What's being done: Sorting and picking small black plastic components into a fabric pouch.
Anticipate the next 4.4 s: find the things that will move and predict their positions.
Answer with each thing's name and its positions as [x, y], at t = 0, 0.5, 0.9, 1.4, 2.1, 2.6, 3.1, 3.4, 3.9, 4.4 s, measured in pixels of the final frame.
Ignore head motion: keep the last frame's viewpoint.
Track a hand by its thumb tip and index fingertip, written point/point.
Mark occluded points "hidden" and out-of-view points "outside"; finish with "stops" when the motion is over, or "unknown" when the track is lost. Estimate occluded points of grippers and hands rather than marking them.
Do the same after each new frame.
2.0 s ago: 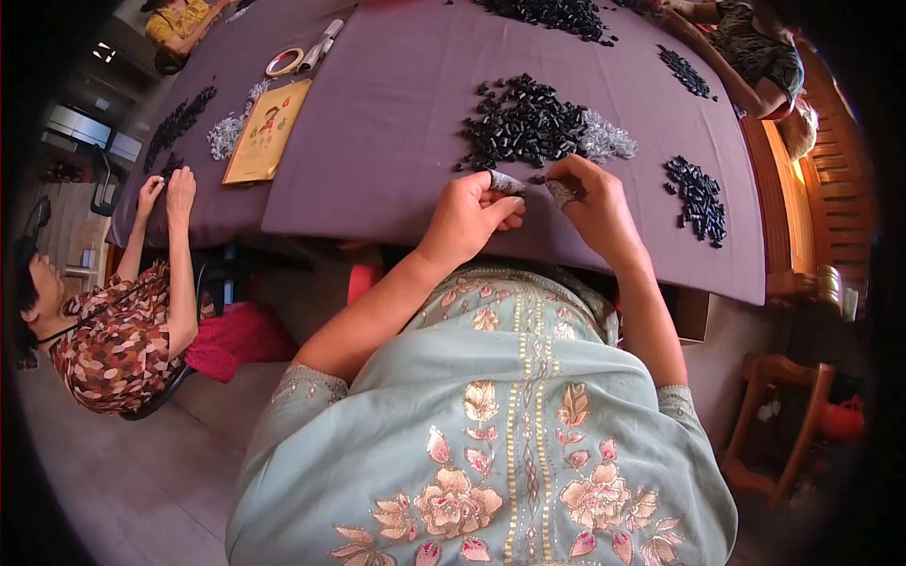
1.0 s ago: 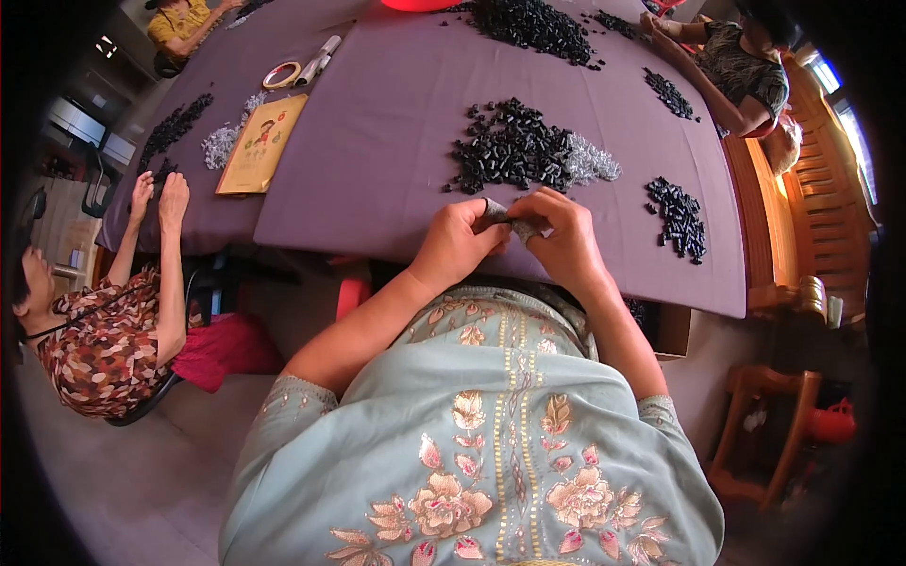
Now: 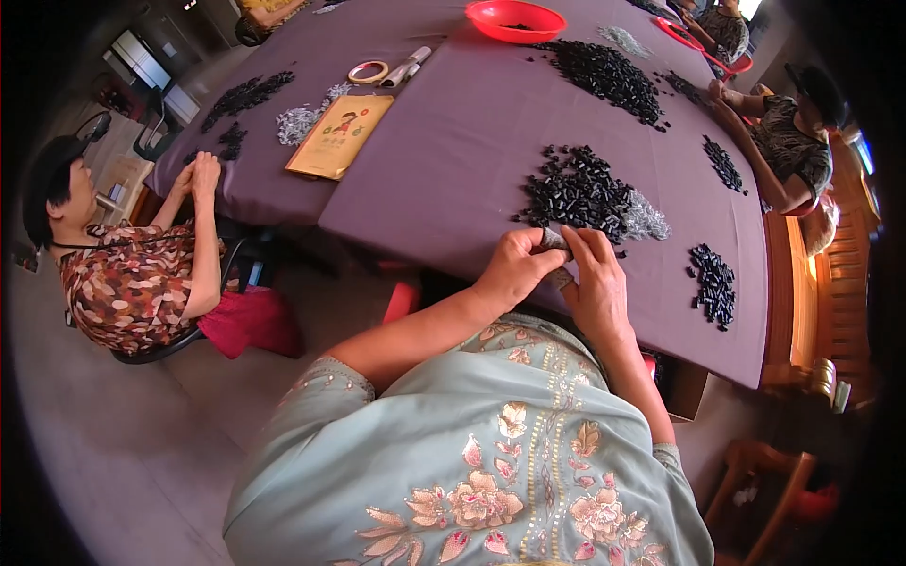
left hand: [561, 254]/[568, 253] [565, 255]/[554, 271] [565, 253]/[567, 268] [559, 250]/[549, 269] [553, 251]/[551, 267] [553, 251]/[548, 267] [556, 249]/[554, 269] [552, 247]/[554, 263] [551, 221]/[557, 251] [524, 228]/[524, 217]
right hand: [568, 281]/[565, 229] [570, 275]/[562, 228] [568, 278]/[564, 234] [565, 278]/[563, 243] [555, 275]/[556, 239] [552, 275]/[559, 248] [554, 278]/[559, 245] [550, 276]/[557, 243] [679, 236]/[685, 235] [671, 250]/[678, 236]

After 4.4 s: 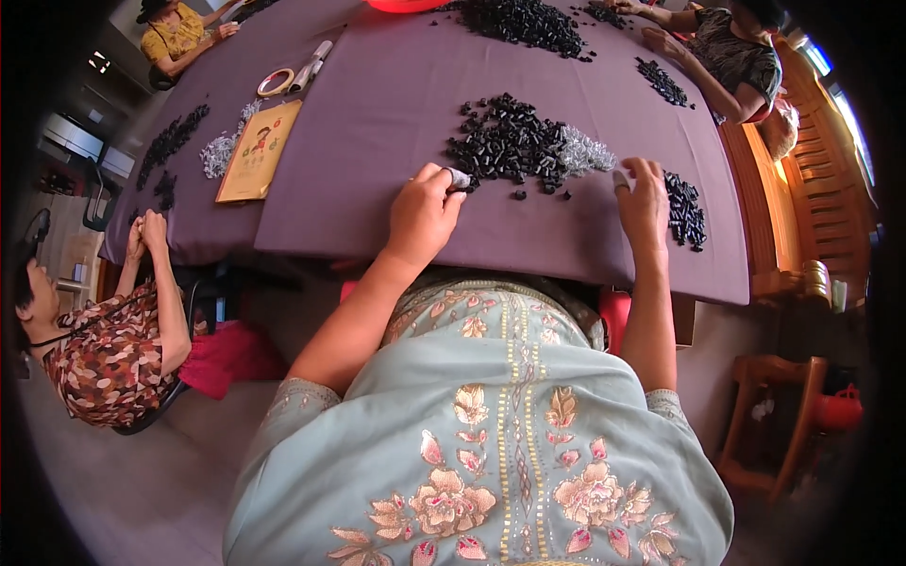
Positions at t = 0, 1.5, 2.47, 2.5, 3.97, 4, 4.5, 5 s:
small black plastic component: hidden hidden [468, 187] [467, 187] [520, 200] [522, 201] [501, 245] [502, 240]
left hand: [459, 194]/[456, 183] [448, 188]/[438, 187] [465, 193]/[462, 179] [464, 195]/[458, 180] [515, 203]/[516, 202] [516, 205]/[516, 204] [495, 252]/[503, 246] [497, 246]/[500, 241]
right hand: [624, 180]/[628, 164] [596, 197]/[586, 175] [554, 201]/[548, 188] [560, 198]/[554, 185] [544, 209]/[537, 197] [542, 212]/[535, 200] [526, 245]/[514, 228] [519, 246]/[506, 230]

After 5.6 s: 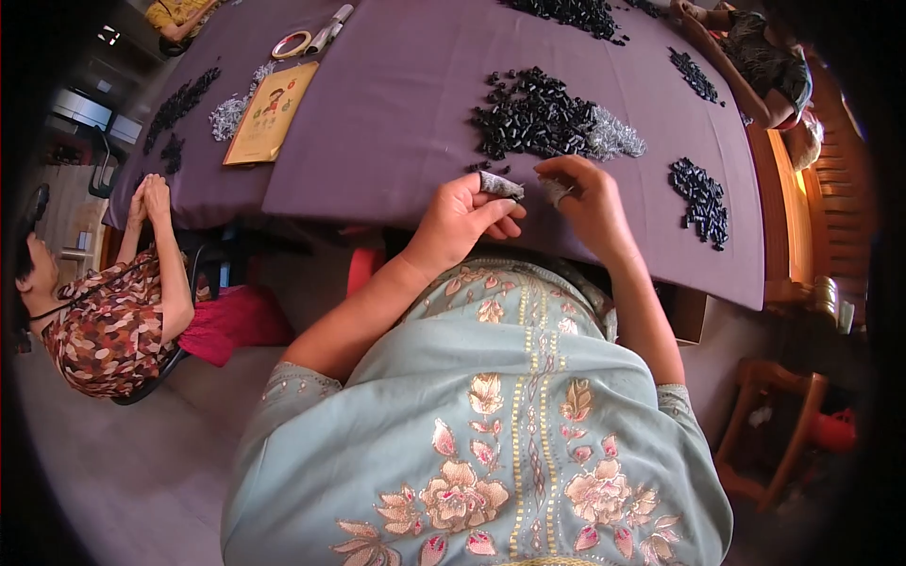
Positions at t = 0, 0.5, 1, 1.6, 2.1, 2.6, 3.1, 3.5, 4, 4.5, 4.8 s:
small black plastic component: [518, 197] [502, 183] [498, 176] [510, 179] [536, 192] hidden hidden hidden hidden hidden hidden
left hand: [510, 203]/[517, 197] [499, 187]/[504, 183] [486, 178]/[495, 171] [502, 184]/[507, 179] [537, 194]/[536, 192] [541, 202]/[539, 205] [529, 180]/[531, 180] [521, 164]/[527, 162] [527, 166]/[532, 165] [535, 179]/[544, 192] [527, 173]/[539, 186]
right hand: [563, 194]/[543, 169] [537, 207]/[510, 182] [525, 175]/[515, 156] [542, 180]/[528, 170] [556, 207]/[547, 186] [559, 222]/[542, 197] [542, 217]/[529, 177] [540, 201]/[534, 152] [533, 198]/[535, 160] [540, 209]/[533, 168] [535, 209]/[530, 166]

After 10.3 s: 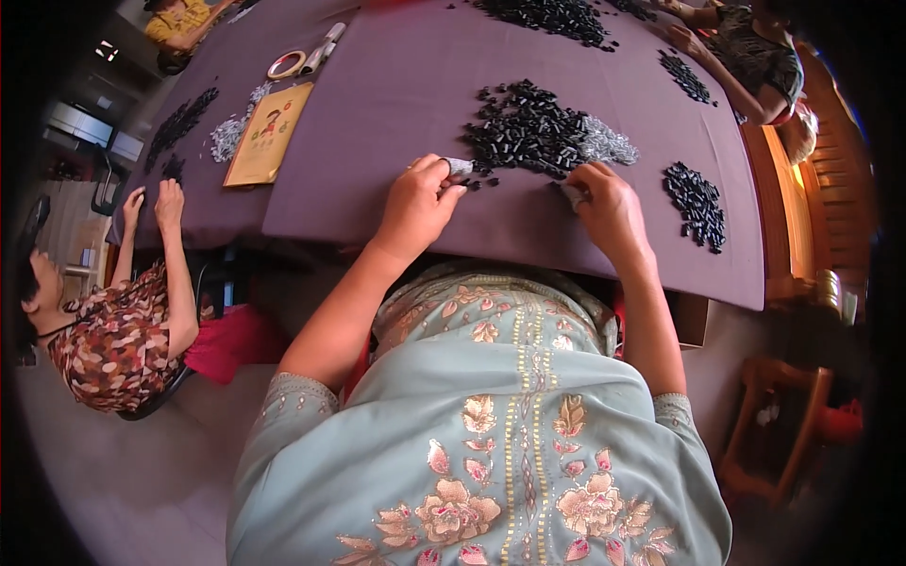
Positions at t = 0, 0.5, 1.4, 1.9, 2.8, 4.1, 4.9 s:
small black plastic component: hidden hidden hidden hidden [532, 189] [508, 219] [483, 203]
small clear plastic insert: hidden hidden hidden hidden [555, 182] [511, 217] hidden
left hand: [460, 190]/[452, 181] [457, 183]/[450, 174] [533, 203]/[525, 200] [531, 206]/[524, 198] [523, 193]/[530, 187] [506, 223]/[513, 227] [474, 204]/[480, 203]
right hand: [577, 197]/[575, 183] [592, 190]/[582, 168] [607, 192]/[594, 168] [602, 194]/[599, 181] [569, 189]/[562, 177] [527, 227]/[513, 215] [520, 199]/[514, 182]

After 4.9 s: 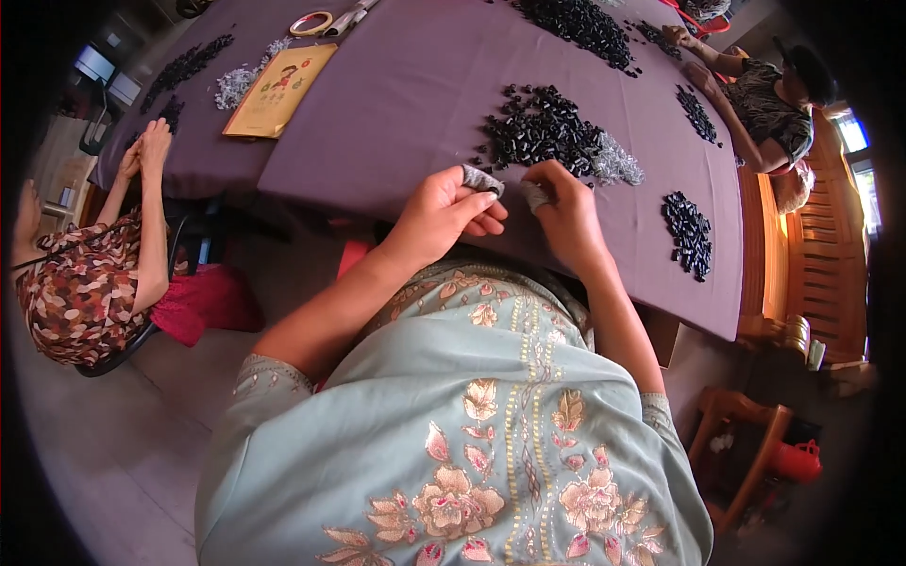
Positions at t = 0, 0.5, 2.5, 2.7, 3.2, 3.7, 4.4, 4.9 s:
small black plastic component: [498, 194] [536, 196] hidden hidden hidden hidden hidden hidden
left hand: [490, 193]/[495, 194] [531, 201]/[533, 202] [530, 186]/[538, 183] [531, 188]/[539, 188] [528, 191]/[530, 209] [528, 191]/[523, 207] [534, 192]/[540, 204] [532, 193]/[538, 209]
right hand: [532, 197]/[529, 180] [553, 210]/[548, 191] [531, 217]/[535, 164] [530, 217]/[534, 172] [528, 216]/[532, 183] [536, 217]/[535, 180] stops

